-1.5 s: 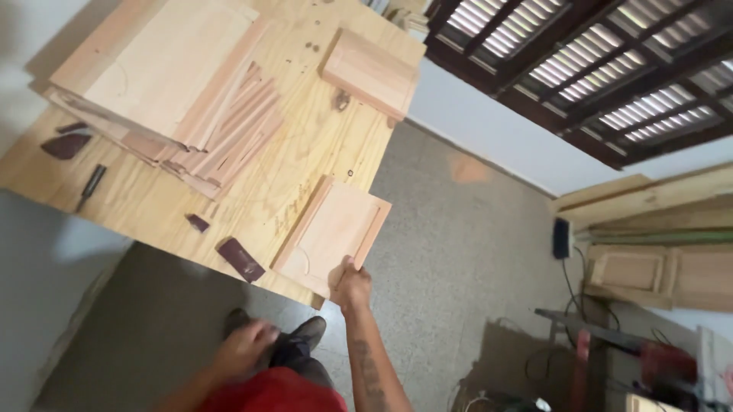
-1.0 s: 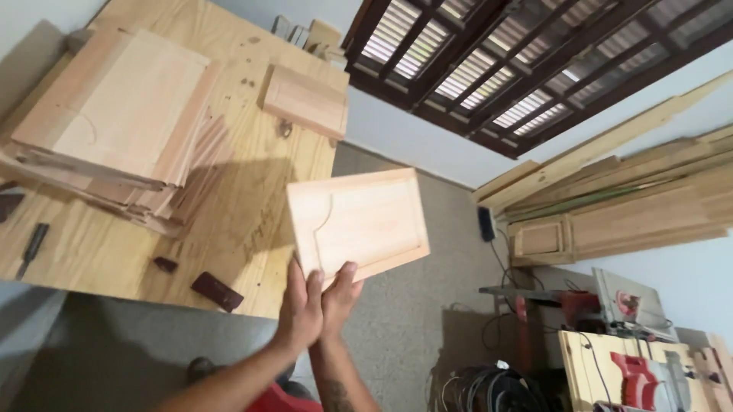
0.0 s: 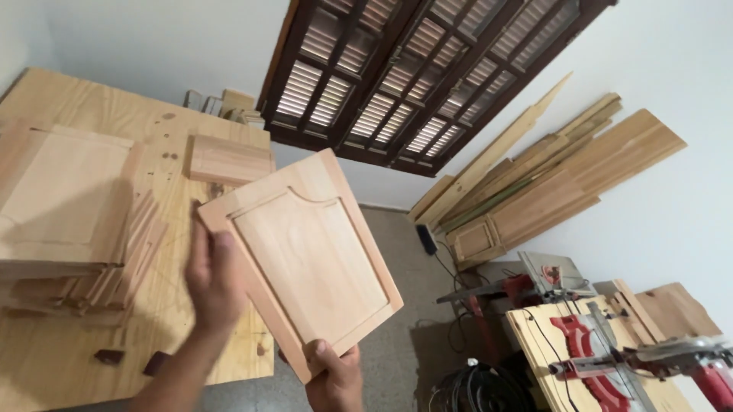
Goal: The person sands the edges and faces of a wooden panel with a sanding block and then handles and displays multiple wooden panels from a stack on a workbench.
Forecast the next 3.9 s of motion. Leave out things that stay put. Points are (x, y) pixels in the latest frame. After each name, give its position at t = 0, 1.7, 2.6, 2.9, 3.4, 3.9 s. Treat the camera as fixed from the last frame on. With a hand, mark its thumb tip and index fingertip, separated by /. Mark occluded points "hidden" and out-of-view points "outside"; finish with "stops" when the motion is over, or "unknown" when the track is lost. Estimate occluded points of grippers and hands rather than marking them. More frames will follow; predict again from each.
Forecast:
wooden panel with routed groove: (302, 261) (460, 228) (379, 226) (390, 200) (355, 220) (374, 178)
right hand: (316, 340)/(324, 311) (412, 271)/(399, 260) (386, 267)/(368, 252) (382, 252)/(361, 239) (363, 254)/(347, 241) (344, 217)/(330, 210)

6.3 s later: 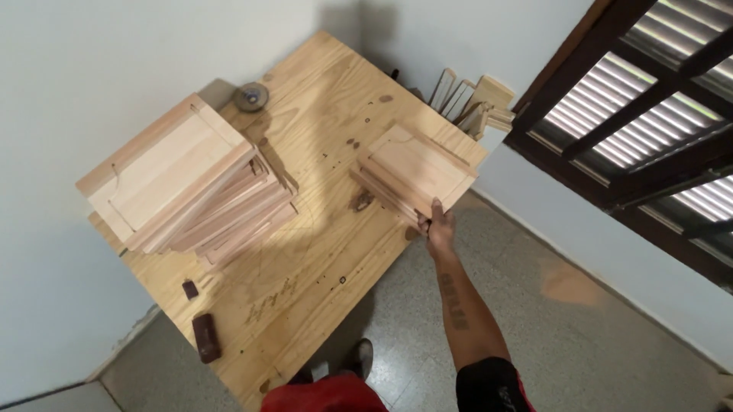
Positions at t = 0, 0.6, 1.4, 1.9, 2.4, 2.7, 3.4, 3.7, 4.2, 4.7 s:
wooden panel with routed groove: (166, 169) (166, 169) (166, 169) (166, 169) (165, 171) (163, 173) (251, 362) (261, 360) (287, 361) (302, 344)
dark maroon sanding block: (206, 338) (206, 338) (203, 320) (138, 254) stops
right hand: (435, 200)/(421, 211) (431, 206)/(422, 220) (299, 337)/(299, 335) (116, 241)/(152, 239) (107, 229)/(157, 230) (112, 232)/(154, 226) (282, 398)/(312, 372) outside/(300, 402) (340, 381)/(331, 389) (337, 379)/(326, 393)

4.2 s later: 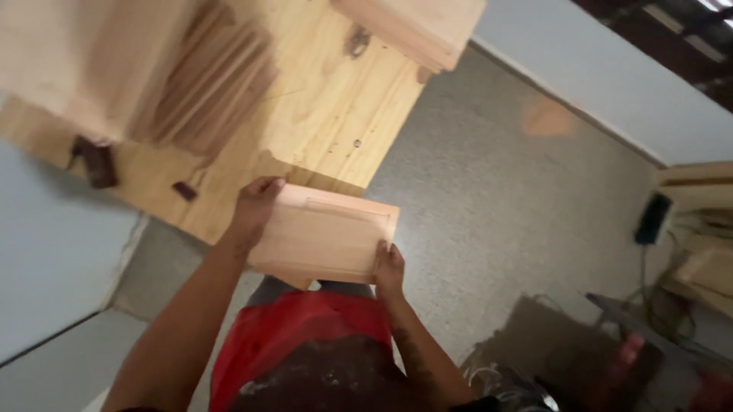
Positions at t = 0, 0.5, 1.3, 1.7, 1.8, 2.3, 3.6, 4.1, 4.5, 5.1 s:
wooden panel with routed groove: (324, 235) (329, 218) (320, 212) (320, 212) (321, 209) (318, 213) (302, 209) (304, 207) stops
small folded piece of dark sandpaper: (184, 190) (181, 192) (176, 195) (179, 202) (181, 201) (189, 201) (346, 262) (343, 264) (349, 258) (352, 245)
left hand: (280, 182)/(281, 181) (187, 191)/(176, 189) (179, 193)/(173, 197) (180, 199)/(170, 195) (181, 198)/(175, 196) (186, 202)/(179, 202) (323, 203)/(328, 182) stops
right hand: (383, 240)/(374, 248) (376, 240)/(367, 254) (349, 260)/(364, 246) (375, 233)/(396, 227) (373, 236)/(391, 229) (372, 235)/(390, 231) (343, 254)/(350, 247) (342, 257)/(344, 252) (344, 245)/(348, 246) (353, 235)/(354, 236)

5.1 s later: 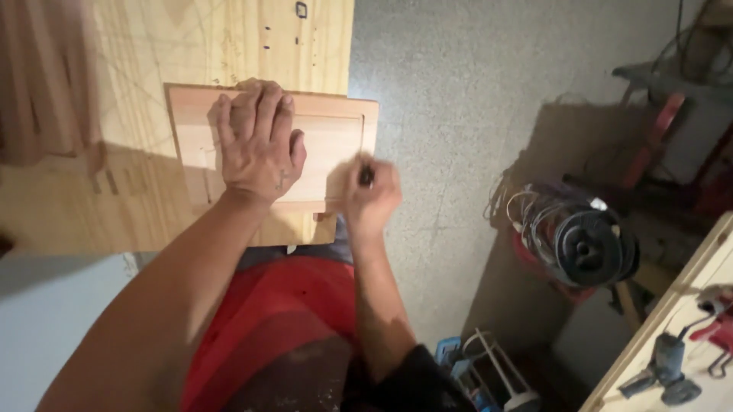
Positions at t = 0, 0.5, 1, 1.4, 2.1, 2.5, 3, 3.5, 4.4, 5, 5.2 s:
wooden panel with routed groove: (275, 149) (272, 147) (281, 156) (276, 155) (280, 152) (274, 150) (278, 142) (274, 148) (275, 149) (265, 160) (265, 160)
dark maroon sanding block: (3, 245) (3, 245) (3, 245) (3, 245) (3, 245) (3, 245) (3, 245) (3, 245) (3, 245) (3, 245) outside
small folded piece of dark sandpaper: (365, 174) (369, 142) (373, 164) (362, 199) (366, 164) (364, 173) (371, 159) (363, 117) (364, 250) (133, 231) (113, 227)
left hand: (298, 138)/(287, 104) (298, 139)/(288, 105) (301, 143)/(291, 109) (302, 140)/(291, 106) (301, 139)/(288, 100) (301, 142)/(288, 105) (299, 140)/(288, 105) (301, 137)/(285, 99) (302, 138)/(278, 91) (137, 225)/(135, 215) outside
right hand: (359, 161)/(362, 162) (361, 141)/(364, 145) (364, 149)/(366, 152) (356, 189)/(358, 190) (357, 160)/(359, 163) (357, 166)/(360, 167) (364, 157)/(364, 154) (356, 108)/(352, 110) (349, 251)/(347, 250) (233, 300)/(232, 267) (245, 325)/(242, 300)

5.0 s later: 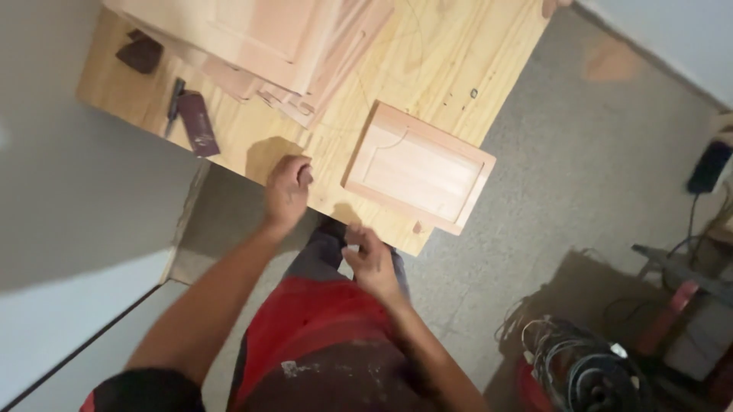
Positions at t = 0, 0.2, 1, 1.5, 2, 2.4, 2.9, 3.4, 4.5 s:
dark maroon sanding block: (198, 124) (191, 109) (477, 257) (476, 190) (461, 236) (463, 233) (496, 158) (458, 242) (475, 175)
left hand: (315, 171)/(316, 165) (236, 126)/(201, 114) (460, 212)/(464, 185) (471, 160)/(463, 145) (466, 155)/(461, 140) (469, 156)/(463, 141) (477, 153)/(471, 142) (475, 152)/(468, 143) (472, 149)/(464, 138)
right hand: (344, 255)/(353, 231) (346, 278)/(348, 260) (474, 257)/(489, 250) (475, 197)/(499, 181) (464, 221)/(480, 207) (468, 219)/(483, 205) (500, 160)/(514, 147) (464, 224)/(476, 215) (486, 188)/(472, 176)

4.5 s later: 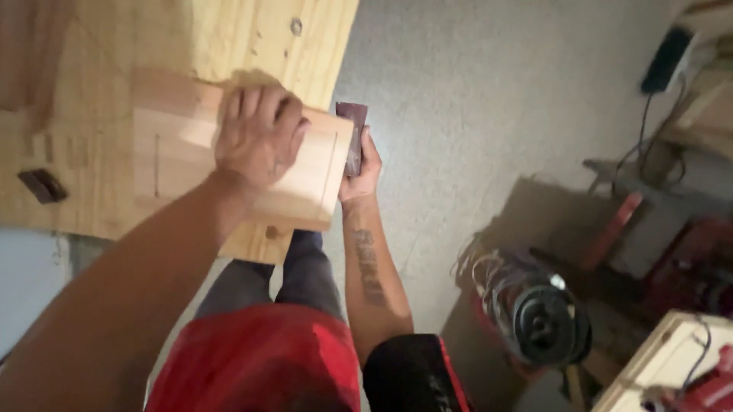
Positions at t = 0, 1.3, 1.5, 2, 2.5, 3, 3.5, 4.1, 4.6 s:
wooden panel with routed groove: (240, 152) (251, 176) (252, 172) (264, 167) (284, 173) (286, 170) (284, 174) (288, 171) hidden
dark maroon sanding block: (352, 135) (367, 221) (346, 181) (363, 217) (326, 256) (335, 215) (369, 122) (322, 243) (276, 302)
left hand: (308, 115)/(295, 98) (329, 188)/(324, 167) (329, 189)/(324, 167) (335, 194)/(335, 184) (312, 121)/(308, 83) (315, 116)/(298, 85) (312, 122)/(303, 92) (317, 122)/(303, 90) unknown
right hand: (360, 156)/(341, 141) (371, 206)/(369, 215) (350, 184)/(339, 169) (366, 217)/(361, 214) (329, 253)/(323, 236) (341, 204)/(330, 198) (367, 122)/(364, 110) (316, 241)/(336, 222) (281, 309)/(286, 291)

